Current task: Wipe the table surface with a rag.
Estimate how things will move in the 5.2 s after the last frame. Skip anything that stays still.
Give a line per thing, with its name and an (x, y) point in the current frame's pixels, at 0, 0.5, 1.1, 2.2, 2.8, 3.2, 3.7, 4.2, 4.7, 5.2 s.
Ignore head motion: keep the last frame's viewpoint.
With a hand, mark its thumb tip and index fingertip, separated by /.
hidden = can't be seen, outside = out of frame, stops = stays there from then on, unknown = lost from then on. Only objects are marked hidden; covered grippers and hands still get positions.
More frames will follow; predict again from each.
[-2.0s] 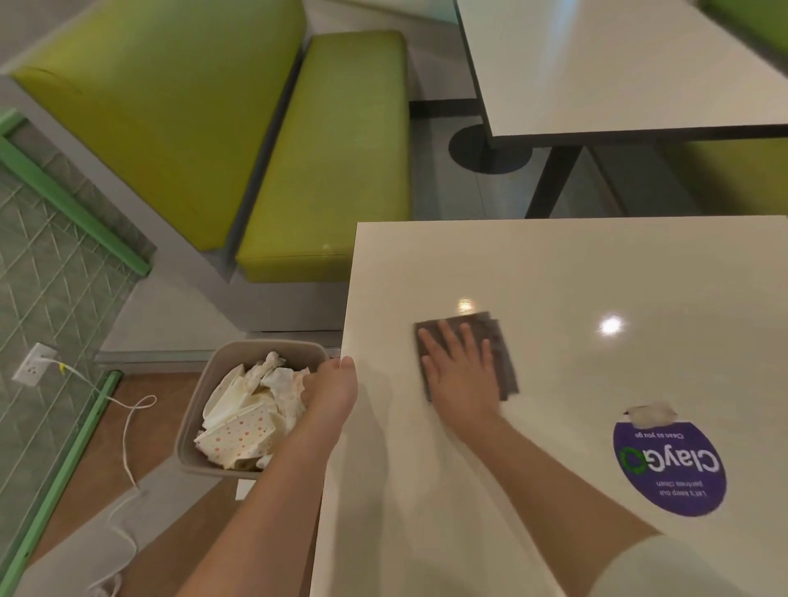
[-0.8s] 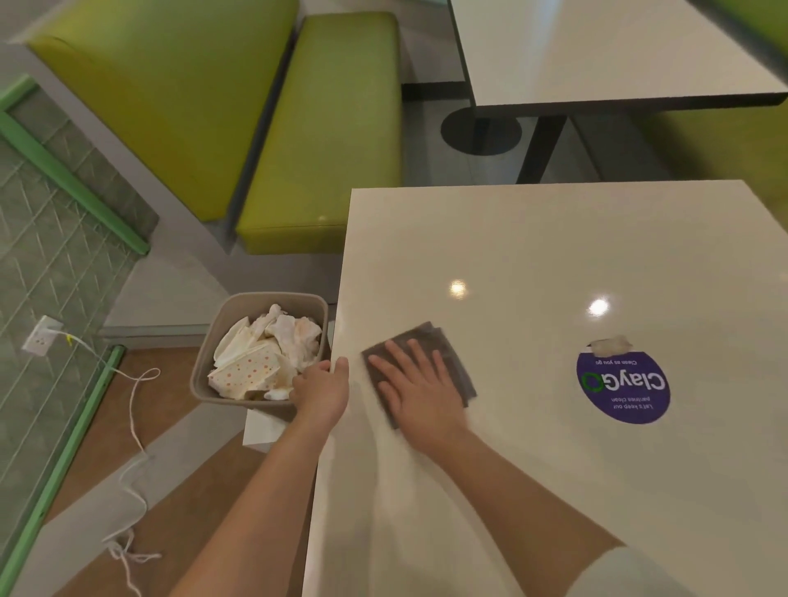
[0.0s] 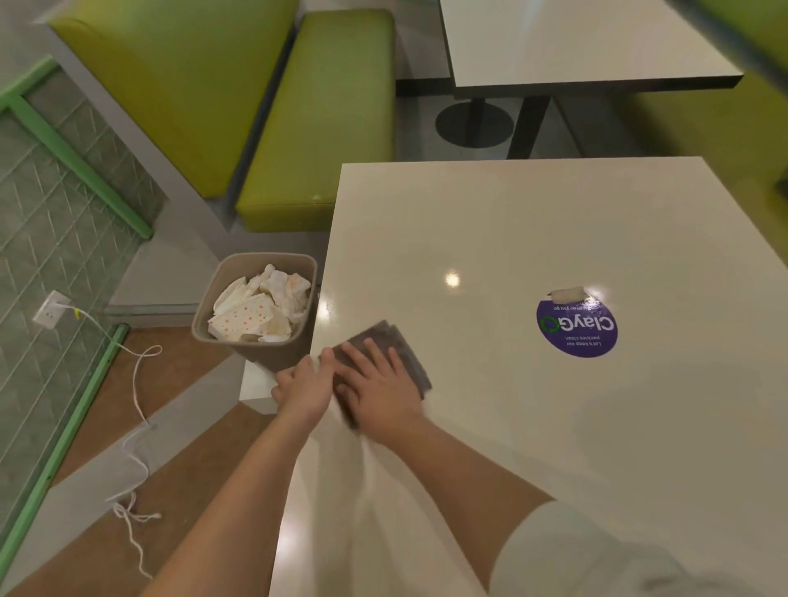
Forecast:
folded dark gray rag: (377, 372) (450, 375) (479, 391) (376, 506) (485, 560) outside (360, 596) outside outside outside
left hand: (322, 348)/(308, 355) (326, 356)/(315, 362) (304, 381)/(323, 395) (318, 444)/(301, 457) (305, 508)/(298, 537) (296, 524)/(299, 535) (275, 547)/(297, 574) (266, 543)/(285, 585) (279, 557)/(299, 565) (296, 543)/(282, 521)
right hand: (342, 380)/(333, 353) (415, 369)/(413, 339) (446, 381)/(449, 352) (325, 514)/(333, 477) (441, 538)/(449, 488) outside/(306, 573) outside/(317, 567) outside/(387, 588) outside/(324, 591) outside/(378, 532)

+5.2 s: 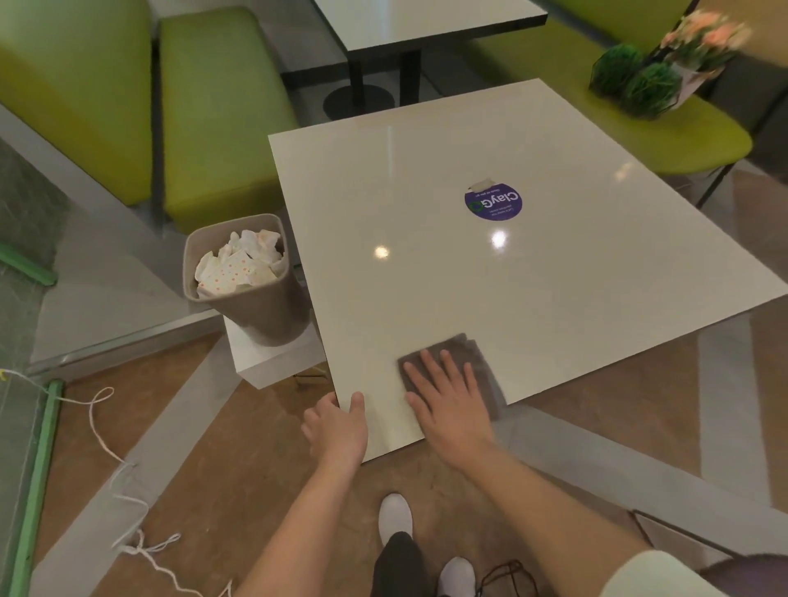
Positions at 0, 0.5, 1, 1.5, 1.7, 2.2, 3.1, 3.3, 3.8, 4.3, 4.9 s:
folded dark gray rag: (451, 382) (533, 353) (444, 369) (607, 325) (543, 343) (666, 296) (573, 228) (517, 228) (501, 217) (535, 202) (534, 190)
left hand: (351, 392)/(331, 394) (379, 347)/(382, 358) (394, 303)/(400, 341) (440, 332)/(446, 335) (463, 343)/(457, 331) (510, 329)/(497, 312) (485, 254)/(480, 248) (473, 236)/(473, 229) (461, 226)/(463, 221) (481, 220)/(480, 206) (489, 213)/(483, 208)
right hand: (413, 390)/(408, 363) (509, 352)/(509, 324) (411, 380)/(412, 356) (577, 320)/(586, 299) (512, 350)/(512, 331) (636, 295)/(636, 272) (550, 219)/(542, 207) (494, 231)/(483, 225) (478, 222)/(466, 216) (512, 196)/(507, 186) (510, 188)/(506, 176)

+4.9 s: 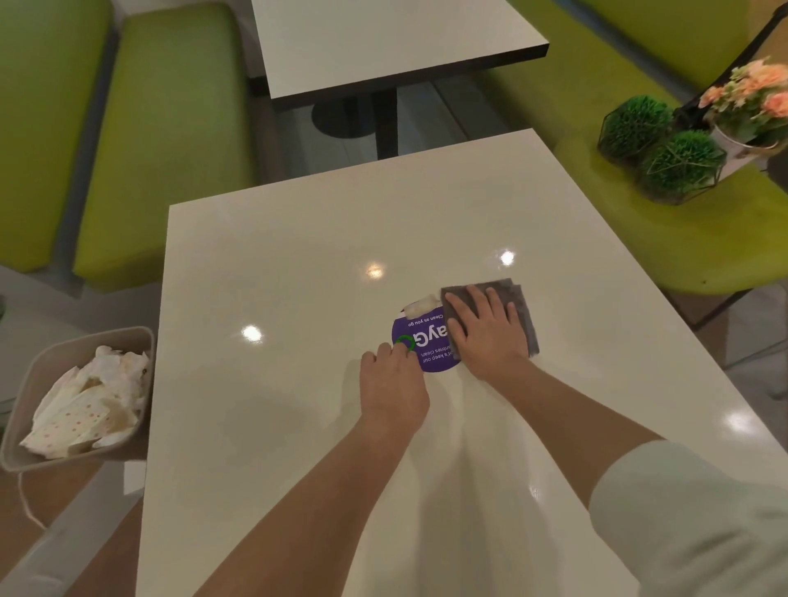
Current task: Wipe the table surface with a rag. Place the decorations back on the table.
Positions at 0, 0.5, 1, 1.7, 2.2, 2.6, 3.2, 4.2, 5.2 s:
folded dark gray rag: (489, 321) (508, 330) (604, 393) (629, 467) (592, 556) (583, 555) outside outside outside
left hand: (414, 366)/(411, 352) (408, 373)/(409, 347) (404, 378)/(407, 343) (460, 449)/(454, 416) (469, 536)/(472, 499) (607, 563)/(573, 501) (492, 586)/(450, 535) (688, 566)/(669, 544) outside
right hand: (455, 318)/(456, 292) (473, 323)/(480, 295) (565, 384)/(571, 349) (583, 467)/(573, 420) (542, 545)/(523, 493) (663, 518)/(630, 492) (638, 577)/(607, 571) outside/(737, 567) outside

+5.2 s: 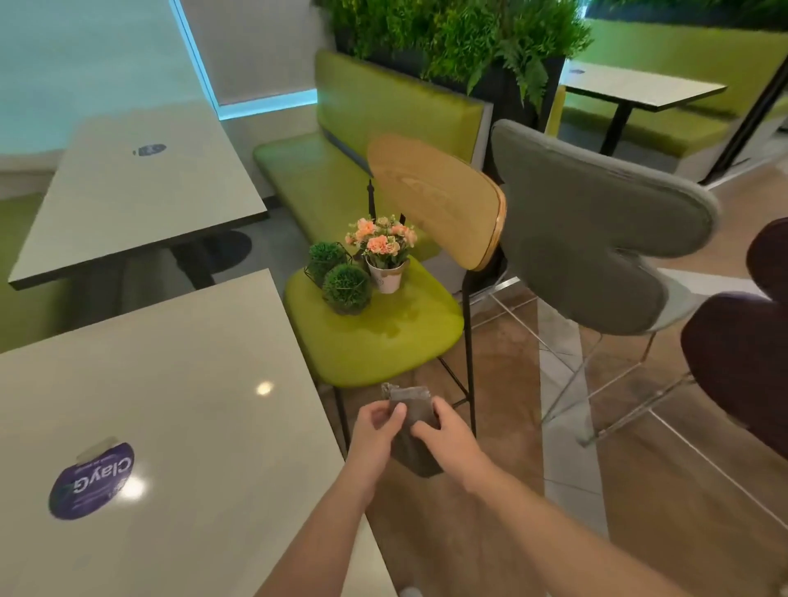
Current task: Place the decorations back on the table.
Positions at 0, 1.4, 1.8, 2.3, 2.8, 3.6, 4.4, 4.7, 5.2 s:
folded dark gray rag: (414, 428) (416, 327) (413, 325) stops
green moss ball in wire frame: (347, 288) (347, 288) (347, 288) (348, 282) (346, 285) (225, 378) (216, 384) stops
left hand: (403, 406)/(396, 406) (398, 324)/(393, 327) (383, 316)/(375, 316) (370, 280)/(320, 276) (365, 281)/(321, 279) (252, 363)/(189, 390) (253, 298)/(237, 297) (297, 261)/(290, 260) (315, 248)/(307, 258)
right hand: (414, 426)/(409, 415) (432, 312)/(428, 304) (421, 296)/(413, 291) (382, 277)/(380, 286) (369, 283)/(369, 286) (258, 354)/(259, 369) (294, 282)/(288, 276) (322, 245)/(326, 235) (327, 250)/(339, 240)

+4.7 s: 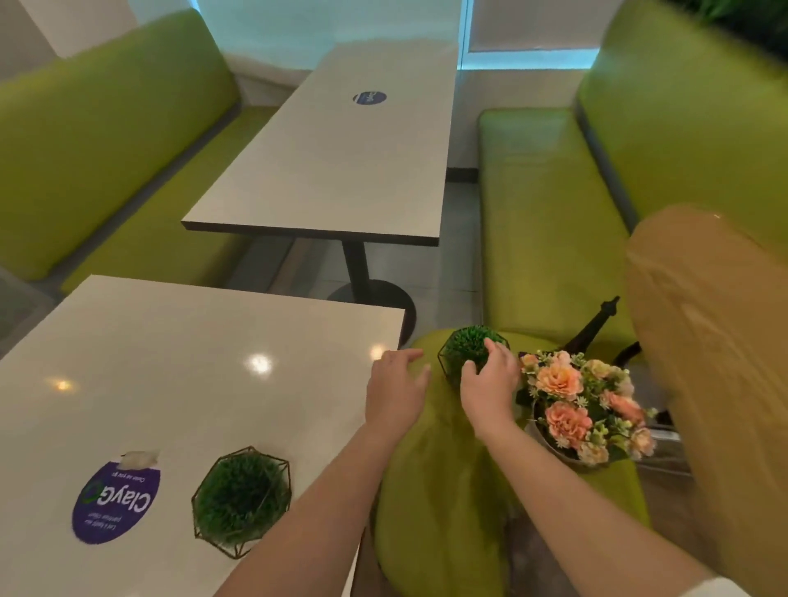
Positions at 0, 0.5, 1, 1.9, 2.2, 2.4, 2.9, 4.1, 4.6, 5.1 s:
green moss ball in wire frame: (470, 354) (474, 352) (387, 368) (277, 400) stops
pot of pink flowers: (581, 407) (581, 407) (581, 407) (581, 407) (581, 407) (581, 407) (574, 411) (448, 361) (353, 335) (313, 325)
left hand: (428, 362)/(421, 348) (465, 344)/(450, 342) (373, 352)/(359, 349) (286, 388)/(249, 386) (276, 383)/(248, 368) (326, 367)/(319, 357) (551, 460)/(520, 415) (462, 409)/(435, 368) (375, 368)/(350, 345) (337, 354)/(301, 345)
right hand: (475, 358)/(490, 336) (480, 356)/(509, 341) (405, 368)/(419, 351) (299, 426)/(298, 390) (323, 403)/(319, 380) (389, 395)/(383, 389) (568, 462)/(557, 475) (465, 402)/(485, 390) (381, 369)/(393, 350) (343, 348)/(349, 333)

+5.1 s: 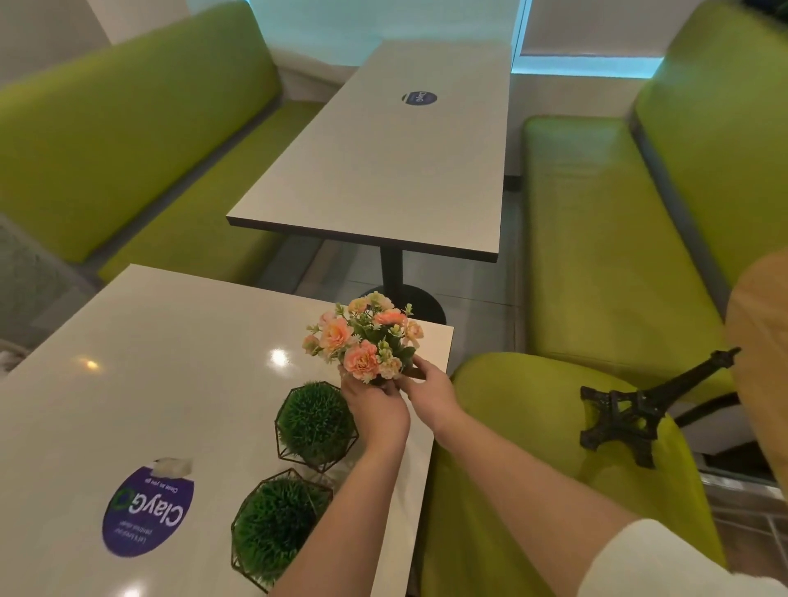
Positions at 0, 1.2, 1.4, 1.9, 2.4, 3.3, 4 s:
black Eiffel Tower model: (640, 410) (640, 410) (662, 417) (546, 431) (408, 467) (398, 497) outside
left hand: (388, 377)/(348, 363) (550, 442)/(544, 423) (563, 448)/(564, 430) (527, 444)/(506, 407) (411, 453)/(400, 433) (383, 500)/(360, 463) outside
right hand: (395, 371)/(400, 353) (683, 388)/(712, 387) (690, 383)/(697, 369) (557, 390)/(563, 378) (405, 430)/(402, 423) (428, 500)/(412, 478) outside

